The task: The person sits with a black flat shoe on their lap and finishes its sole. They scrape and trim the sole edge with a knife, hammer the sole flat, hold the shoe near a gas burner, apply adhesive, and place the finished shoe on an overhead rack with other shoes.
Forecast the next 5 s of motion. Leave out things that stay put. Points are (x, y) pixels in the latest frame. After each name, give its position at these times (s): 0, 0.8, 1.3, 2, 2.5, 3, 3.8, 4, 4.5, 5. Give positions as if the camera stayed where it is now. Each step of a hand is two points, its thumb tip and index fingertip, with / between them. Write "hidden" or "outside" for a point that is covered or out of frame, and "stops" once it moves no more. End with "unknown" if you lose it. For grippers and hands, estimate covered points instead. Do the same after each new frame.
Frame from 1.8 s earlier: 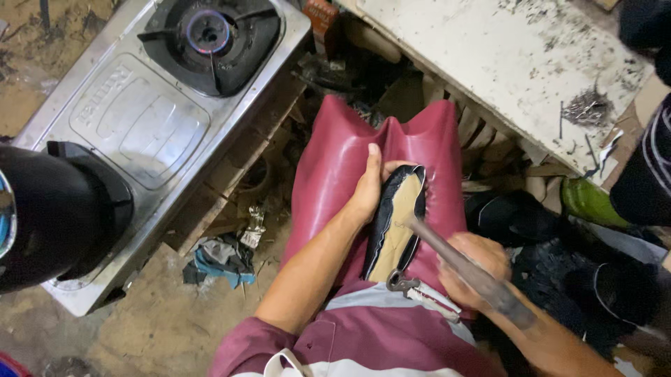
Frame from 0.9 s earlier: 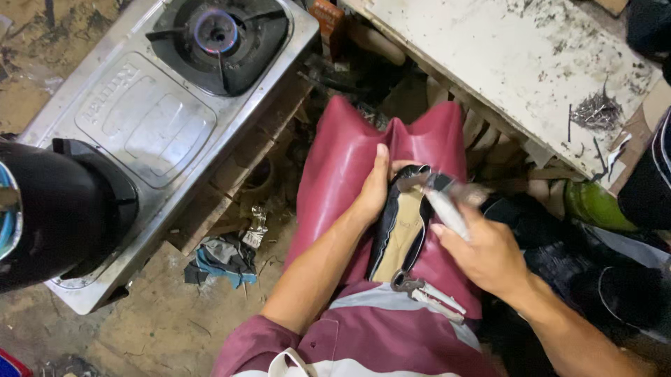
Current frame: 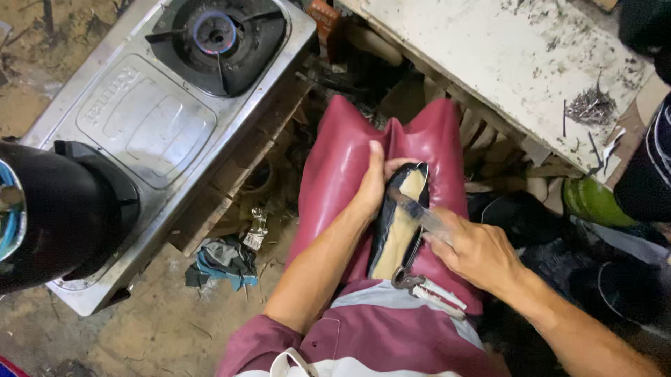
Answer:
black flat shoe on a last: (399, 222) (399, 234) (395, 215) (114, 53) (217, 46) (417, 241) (432, 261) (424, 243) (397, 185) (414, 195)
hammer with white wrapped handle: (438, 225) (519, 89) (524, 93) stops
pincers with white wrapped handles: (428, 291) (428, 291) (417, 283) (427, 263) (425, 266) (453, 265) (483, 262) (468, 252) (431, 195) (445, 220)
left hand: (373, 138)/(427, 161) (404, 183)/(408, 181) (402, 210)/(394, 175) (180, 16)/(176, 7) (244, 47)/(221, 0) (426, 251)/(420, 196) (437, 273)/(437, 222) (431, 257)/(425, 207) (380, 186)/(389, 148) (410, 197)/(409, 167)
right hand: (434, 241)/(439, 213) (512, 110)/(529, 81) (419, 291)/(414, 273) (408, 279)/(402, 243) (414, 282)/(409, 250) (453, 285)/(440, 284) (489, 285)/(467, 238) (466, 270)/(465, 228) (448, 210)/(426, 166) (454, 243)/(442, 187)

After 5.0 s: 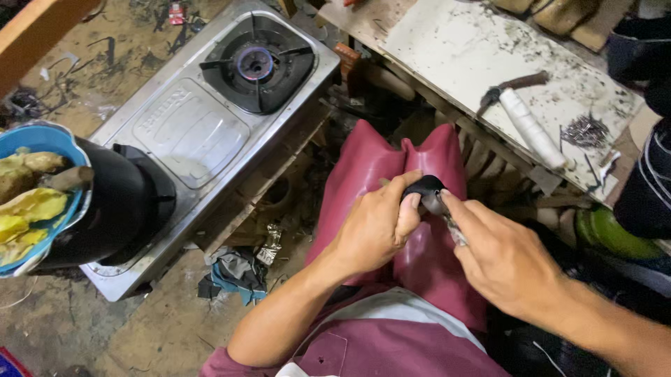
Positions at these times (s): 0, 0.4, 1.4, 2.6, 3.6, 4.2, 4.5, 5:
black flat shoe on a last: (420, 199) (418, 200) (419, 210) (410, 217) (410, 231) (403, 230) stops
pincers with white wrapped handles: (449, 222) (436, 223) (433, 236) (419, 266) (405, 282) (412, 289) (407, 287) (406, 283)
left hand: (417, 199)/(417, 176) (408, 198)/(411, 173) (406, 209)/(412, 185) (397, 243)/(405, 214) (398, 257)/(409, 228) (384, 265)/(395, 239) (381, 253)/(392, 230) (385, 255)/(392, 236)
right hand: (457, 243)/(445, 192) (444, 231)/(435, 185) (439, 243)/(435, 197) (422, 285)/(422, 241) (412, 299)/(417, 255) (411, 301)/(407, 288) (403, 299)/(401, 301) (403, 290)/(401, 278)

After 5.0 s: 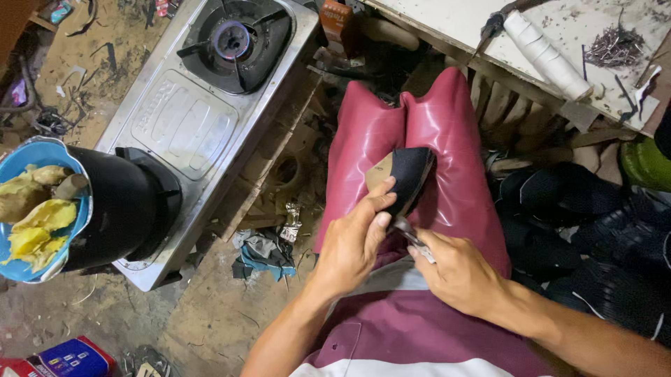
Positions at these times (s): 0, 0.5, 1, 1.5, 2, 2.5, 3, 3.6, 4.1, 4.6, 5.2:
black flat shoe on a last: (401, 185) (393, 186) (373, 199) (411, 191) (411, 198) (413, 198) (414, 192) (415, 194) (413, 190) (415, 196) (409, 207)
hammer with white wrapped handle: (539, 48) (539, 48) (539, 48) (537, 38) (463, 191) (548, 144) (613, 106) (480, 138) (525, 145) (461, 144) (495, 166)
pincers with white wrapped handles: (418, 244) (429, 234) (421, 262) (433, 257) stops
left hand: (385, 218)/(391, 197) (376, 212)/(381, 188) (337, 178)/(349, 174) (409, 118)/(414, 124) (425, 122)/(431, 129) (424, 125)/(434, 132) (403, 107)/(436, 128) (396, 102)/(434, 119) (393, 99)/(437, 113) (395, 96)/(437, 110) (389, 145)/(421, 170)
right hand: (412, 251)/(410, 240) (423, 250)/(423, 236) (422, 271)/(429, 252) (536, 64)/(556, 38) (459, 216)/(467, 195) (515, 199)/(518, 163) (543, 166)/(547, 135) (466, 176)/(467, 160) (475, 174)/(487, 149) (462, 178)/(469, 147) (503, 200)/(509, 176)

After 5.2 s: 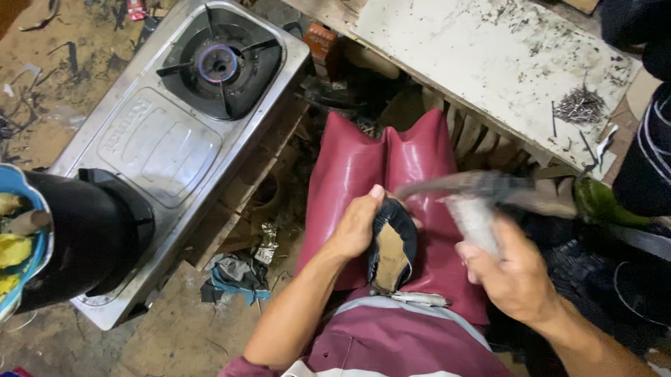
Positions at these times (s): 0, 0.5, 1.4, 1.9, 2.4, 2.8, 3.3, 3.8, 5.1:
black flat shoe on a last: (391, 246) (376, 242) (371, 229) (377, 206) (422, 225) (401, 233) (401, 270) (403, 257) (411, 262)
hammer with white wrapped handle: (475, 222) (448, 231) (530, 121) stops
pincers with white wrapped handles: (413, 298) (413, 298) (413, 298) (447, 302) (415, 297) (424, 302) (436, 309) (450, 317) (450, 317)
left hand: (374, 186)/(403, 209) (350, 180)/(381, 199) (340, 180)/(367, 186) (318, 150)/(351, 147) (351, 136)/(381, 131) (353, 151)/(394, 145) (375, 177)/(406, 182) (405, 283)/(399, 199) (416, 257)/(413, 197)
right hand: (479, 247)/(483, 224) (443, 253)/(445, 232) (419, 274)/(418, 252) (459, 306)/(457, 304) (464, 285)/(427, 238) (407, 294)/(433, 256) (428, 333)/(443, 328) (418, 256)/(415, 200) (422, 248)/(417, 211)

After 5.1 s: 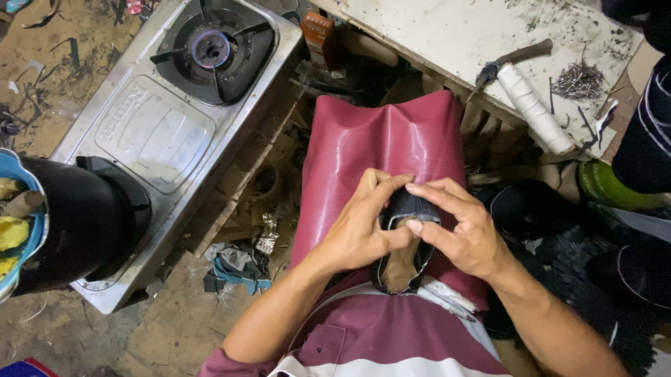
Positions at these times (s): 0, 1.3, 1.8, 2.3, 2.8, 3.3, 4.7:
black flat shoe on a last: (406, 241) (413, 228) (430, 232) (415, 216) (417, 221) (417, 214) (394, 161)
pincers with white wrapped handles: (449, 297) (455, 254) (494, 273) (445, 234) (453, 249) (461, 232) (408, 188)
left hand: (410, 236)/(407, 176) (417, 235)/(413, 174) (432, 252)/(433, 188) (416, 227)/(412, 171) (418, 234)/(415, 178) (420, 228)/(418, 173) (374, 188)/(388, 153)
right hand: (416, 228)/(412, 190) (452, 275)/(435, 267) (472, 265)/(464, 266) (426, 237)/(431, 241) (459, 258)/(437, 242) (453, 242)/(441, 238) (415, 207)/(410, 189)

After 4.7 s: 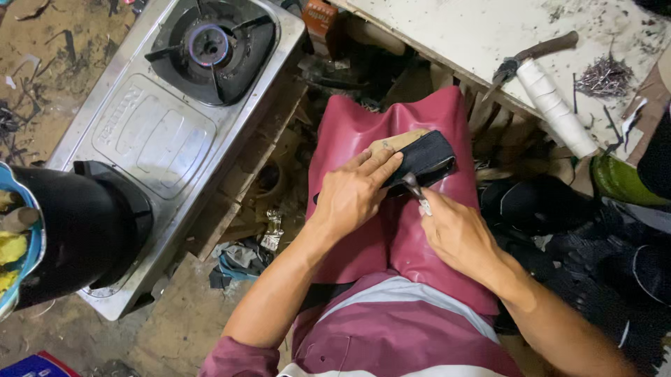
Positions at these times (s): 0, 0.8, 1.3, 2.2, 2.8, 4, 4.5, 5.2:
black flat shoe on a last: (404, 163) (403, 161) (395, 168) (395, 165) (389, 163) (388, 161) (416, 132) (397, 160)
pincers with white wrapped handles: (420, 199) (425, 184) (407, 221) (393, 208) (410, 200) (392, 219) (410, 243) (398, 209)
left hand: (382, 192)/(398, 156) (386, 175)/(397, 142) (345, 189)/(353, 165) (371, 186)/(375, 162) (365, 193)/(368, 151) (360, 195)/(370, 149) (414, 134)/(412, 76) (359, 198)/(372, 165)
right hand: (426, 212)/(420, 193) (422, 196)/(429, 188) (408, 229)/(398, 229) (400, 219)/(397, 195) (404, 206)/(411, 196) (388, 226)/(402, 226) (405, 252)/(409, 266) (402, 224)/(395, 189)

